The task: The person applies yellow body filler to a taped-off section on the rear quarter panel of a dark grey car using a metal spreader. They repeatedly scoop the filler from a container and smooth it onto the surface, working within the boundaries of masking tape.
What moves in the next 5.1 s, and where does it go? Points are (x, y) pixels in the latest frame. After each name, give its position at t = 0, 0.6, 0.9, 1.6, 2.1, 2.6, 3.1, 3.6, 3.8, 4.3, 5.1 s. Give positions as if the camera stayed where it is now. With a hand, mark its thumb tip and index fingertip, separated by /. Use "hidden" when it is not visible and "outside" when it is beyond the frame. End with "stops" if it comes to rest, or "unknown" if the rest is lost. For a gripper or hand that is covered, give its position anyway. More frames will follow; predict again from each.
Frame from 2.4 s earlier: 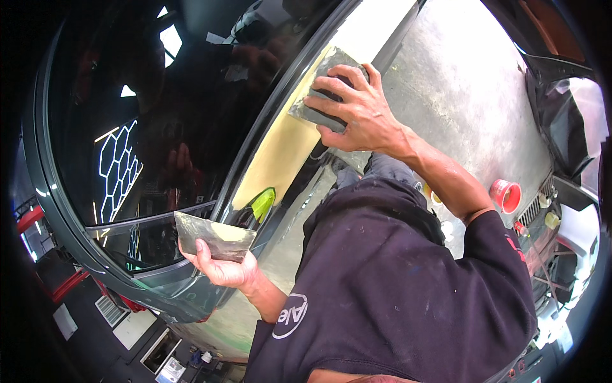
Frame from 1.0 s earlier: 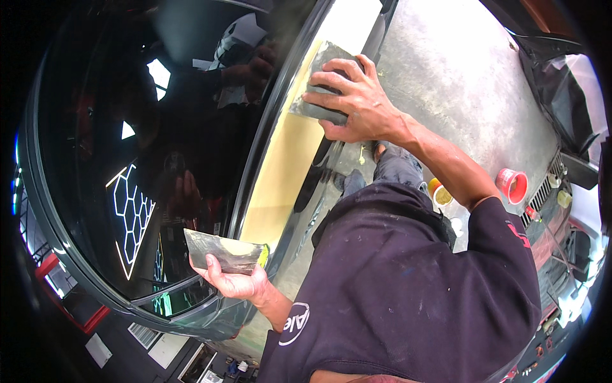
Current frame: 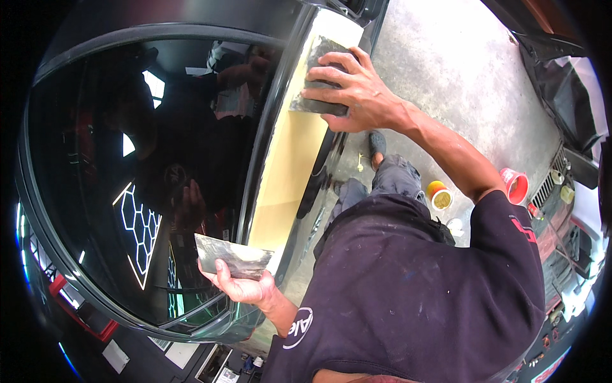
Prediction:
metal filler spreader: (325, 77) (331, 55) (332, 47) (338, 31) (367, 114) (371, 126) (354, 63) (331, 49) (330, 41) (347, 33) (361, 52)
metal filler spreader: (232, 259) (236, 246) (238, 243) (240, 237) (320, 132) (321, 131) (265, 203) (271, 216) (271, 218) (275, 209) (307, 174)
left hand: (215, 264)/(199, 250) (217, 251)/(202, 236) (219, 247)/(203, 233) (222, 241)/(206, 228) (308, 131)/(297, 116) (305, 128)/(293, 111) (246, 206)/(231, 196) (256, 218)/(241, 210) (256, 218)/(241, 210) (261, 209)/(246, 200) (294, 170)/(282, 156)
right hand: (331, 112)/(308, 98) (337, 90)/(314, 73) (341, 82)/(318, 66) (343, 64)/(321, 46) (375, 151)/(365, 121) (398, 153)/(360, 144) (357, 93)/(342, 67) (339, 82)/(316, 61) (339, 75)/(318, 54) (354, 64)/(332, 42) (363, 83)/(350, 56)

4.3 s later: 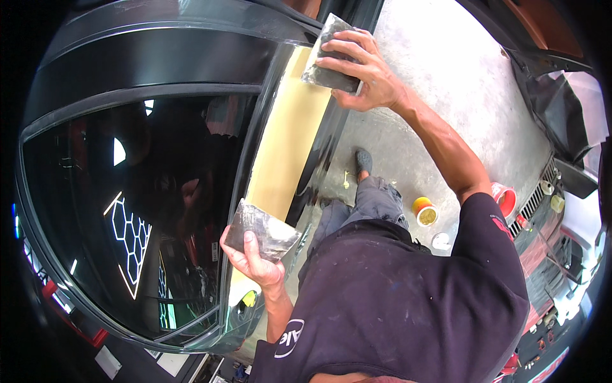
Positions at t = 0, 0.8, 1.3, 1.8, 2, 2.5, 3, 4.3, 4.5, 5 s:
metal filler spreader: (335, 56) (348, 78) (349, 94) (332, 64) (329, 63) stops
metal filler spreader: (261, 232) (292, 198) (276, 200) (276, 223) (276, 225) (277, 225) stops
left hand: (248, 232)/(234, 222) (280, 195)/(268, 180) (257, 197)/(252, 172) (262, 218)/(253, 201) (262, 220)/(253, 203) (262, 222)/(255, 204) (263, 222)/(256, 204) stops
right hand: (342, 87)/(319, 65) (349, 109)/(336, 81) (360, 117)/(339, 94) (334, 80)/(318, 56) (331, 82)/(313, 59) stops

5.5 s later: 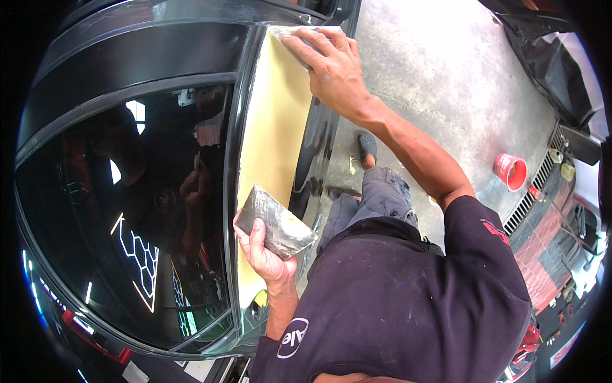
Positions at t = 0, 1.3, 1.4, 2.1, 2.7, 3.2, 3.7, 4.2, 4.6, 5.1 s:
metal filler spreader: (305, 44) (299, 81) (299, 83) (292, 120) (286, 159) (278, 191) (272, 218) (269, 241) (265, 260) (264, 276)
metal filler spreader: (273, 223) (272, 234) (272, 235) (268, 251) (261, 276) (256, 291) (251, 301) (248, 311) (243, 320) (240, 330)
left hand: (256, 222)/(247, 203) (256, 233)/(244, 216) (256, 234)/(244, 217) (252, 252)/(241, 234) (246, 278)/(234, 258) (241, 293)/(229, 274) (237, 304)/(226, 285) (231, 313)/(220, 296) (227, 322)/(218, 308) (223, 331)/(220, 320)
right hand: (310, 61)/(287, 40) (304, 101)/(275, 85) (306, 104)/(275, 87) (301, 141)/(268, 127) (294, 177)/(262, 167) (287, 205)/(256, 197) (280, 230)/(252, 223) (277, 250)/(251, 245) (275, 268)/(249, 264) (270, 285)/(250, 280)

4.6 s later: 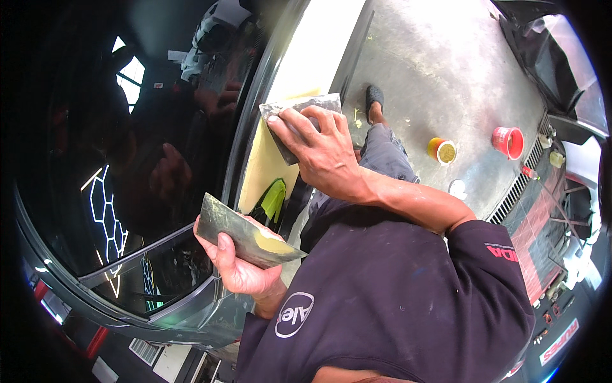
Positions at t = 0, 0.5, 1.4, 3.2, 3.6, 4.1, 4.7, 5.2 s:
metal filler spreader: (299, 123) (289, 158) (367, 149) (293, 141) (280, 181) (277, 200) (306, 216) (282, 155)
metal filler spreader: (245, 234) (234, 257) (304, 176) (253, 267) (249, 281) (246, 282) (221, 266) (238, 282)
left hand: (214, 234)/(202, 208) (202, 258)/(199, 236) (285, 167)/(277, 142) (234, 268)/(222, 245) (228, 281)/(218, 261) (232, 285)/(219, 262) (208, 276)/(193, 261) (225, 290)/(210, 274)
right hand: (306, 149)/(276, 121) (293, 184)/(268, 161) (372, 185)/(348, 180) (295, 163)/(266, 144) (285, 199)/(256, 186) (286, 219)/(254, 208) (331, 234)/(293, 231) (301, 172)/(262, 188)

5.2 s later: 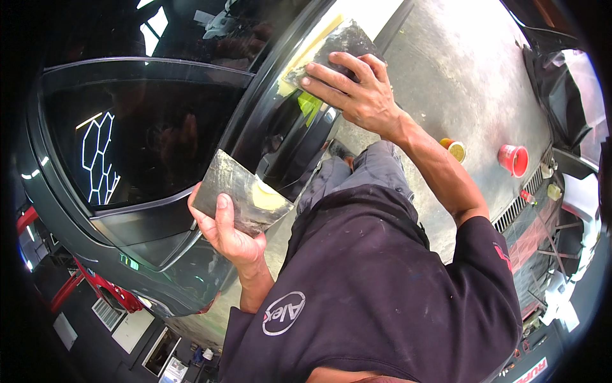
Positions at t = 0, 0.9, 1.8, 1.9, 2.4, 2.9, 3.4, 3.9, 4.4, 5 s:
metal filler spreader: (333, 59) (345, 45) (338, 63) (334, 68) (312, 104) (349, 52) (317, 91) (320, 108) (388, 111) outside
metal filler spreader: (239, 194) (247, 200) (252, 202) (252, 203) (250, 205) (251, 203) (248, 203) (253, 197) (316, 131) (356, 45)
left hand: (219, 198)/(204, 177) (229, 203)/(213, 181) (233, 205)/(216, 182) (233, 206)/(216, 182) (231, 209)/(215, 186) (233, 207)/(216, 184) (229, 207)/(212, 184) (234, 195)/(220, 173) (296, 107)/(292, 82) (342, 28)/(328, 13)
right hand: (343, 88)/(304, 84) (350, 68)/(313, 62) (336, 88)/(310, 53) (331, 95)/(305, 60) (307, 131)/(281, 102) (344, 75)/(328, 39) (313, 118)/(290, 87) (308, 144)/(287, 115) (388, 156)/(369, 139) outside

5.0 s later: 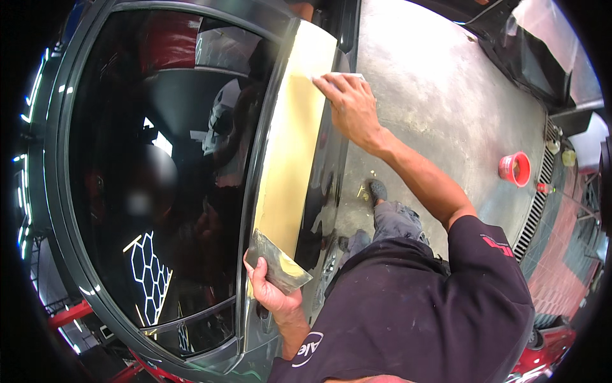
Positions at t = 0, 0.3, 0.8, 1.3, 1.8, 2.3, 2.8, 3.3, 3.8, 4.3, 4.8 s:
metal filler spreader: (337, 82) (309, 134) (302, 139) (302, 118) (306, 92) (309, 73) (309, 67) (336, 103) (329, 94) (308, 89) (311, 77)
metal filler spreader: (276, 262) (277, 265) (276, 266) (273, 265) (272, 265) (273, 260) (275, 261) (300, 208) (294, 202) (294, 223) (292, 225)
left hand: (262, 260)/(254, 242) (261, 265)/(252, 248) (260, 265)/(250, 251) (258, 263)/(250, 249) (256, 261)/(249, 248) (257, 259)/(249, 244) (259, 259)/(250, 243) (288, 202)/(280, 184) (282, 196)/(275, 177) (283, 219)/(275, 201) (280, 222)/(274, 205)
right hand: (335, 99)/(317, 83) (312, 153)/(289, 140) (306, 168)/(281, 157) (302, 148)/(281, 134) (309, 117)/(286, 101) (307, 96)/(287, 79) (306, 87)/(286, 73) (331, 86)/(338, 77) (334, 102)/(330, 91) (296, 100)/(285, 81) (297, 85)/(288, 67)

